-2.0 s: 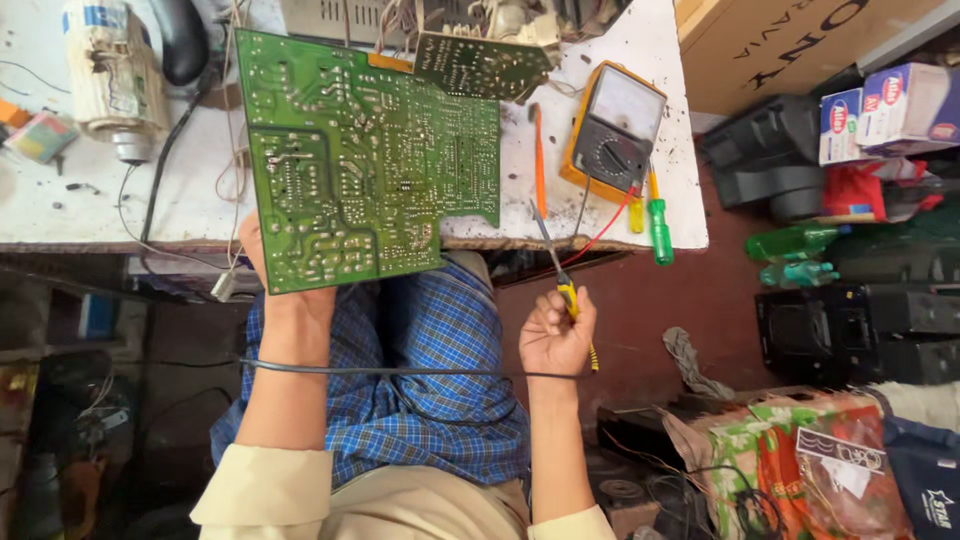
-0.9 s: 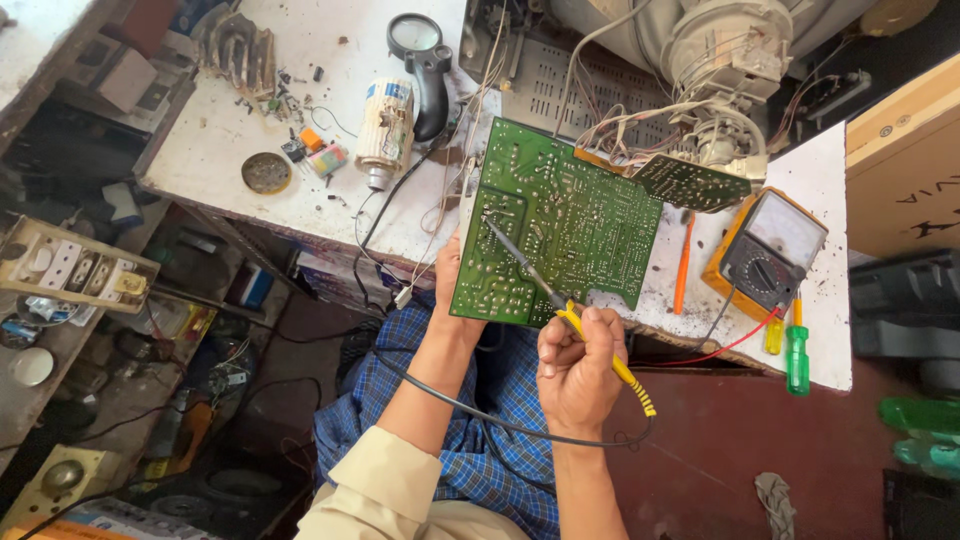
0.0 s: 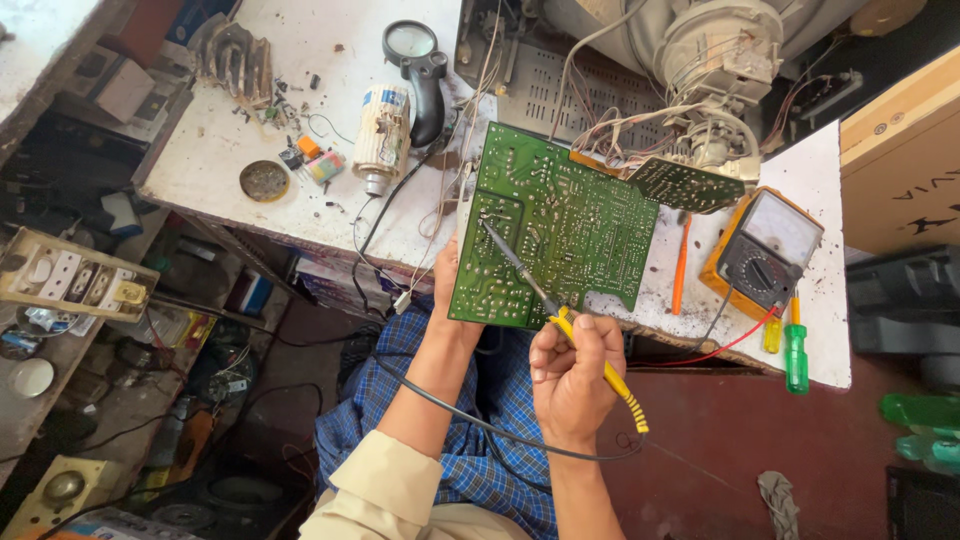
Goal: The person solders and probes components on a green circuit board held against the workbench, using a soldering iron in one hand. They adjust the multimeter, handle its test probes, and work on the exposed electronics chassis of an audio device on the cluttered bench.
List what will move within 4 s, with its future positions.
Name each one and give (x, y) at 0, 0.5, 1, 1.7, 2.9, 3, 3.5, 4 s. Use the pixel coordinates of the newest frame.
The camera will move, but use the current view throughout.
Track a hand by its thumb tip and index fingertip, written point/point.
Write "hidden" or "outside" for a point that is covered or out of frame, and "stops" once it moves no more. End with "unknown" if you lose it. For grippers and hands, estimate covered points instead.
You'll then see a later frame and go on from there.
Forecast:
yellow-handled soldering iron: (561, 318) (563, 315) (563, 312) (561, 307) (679, 390) (680, 393) (575, 307) (567, 300)
large green circuit board: (552, 231) (552, 231) (552, 232) (552, 232) (527, 227) (535, 228) (554, 227) (553, 229)
left hand: (470, 226)/(492, 216) (473, 225)/(493, 217) (475, 231)/(494, 219) (482, 233)/(492, 211) (452, 239)/(471, 229) (458, 236)/(476, 227) (476, 232)/(491, 216) (476, 233)/(491, 215)
right hand: (590, 320)/(576, 328) (592, 314)/(579, 325) (592, 311)/(579, 324) (589, 307)/(577, 317) (705, 402)/(681, 406) (706, 399)/(685, 403) (605, 309)/(595, 313) (594, 300)/(580, 309)

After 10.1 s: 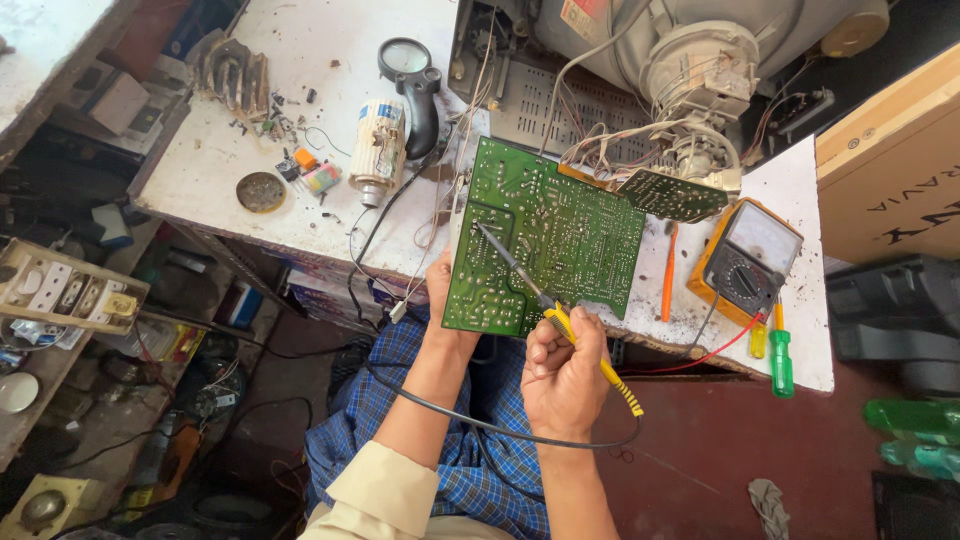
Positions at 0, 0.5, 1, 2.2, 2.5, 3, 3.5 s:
right hand: (584, 313)/(570, 319) (583, 315)/(569, 327) (586, 323)/(573, 335) stops

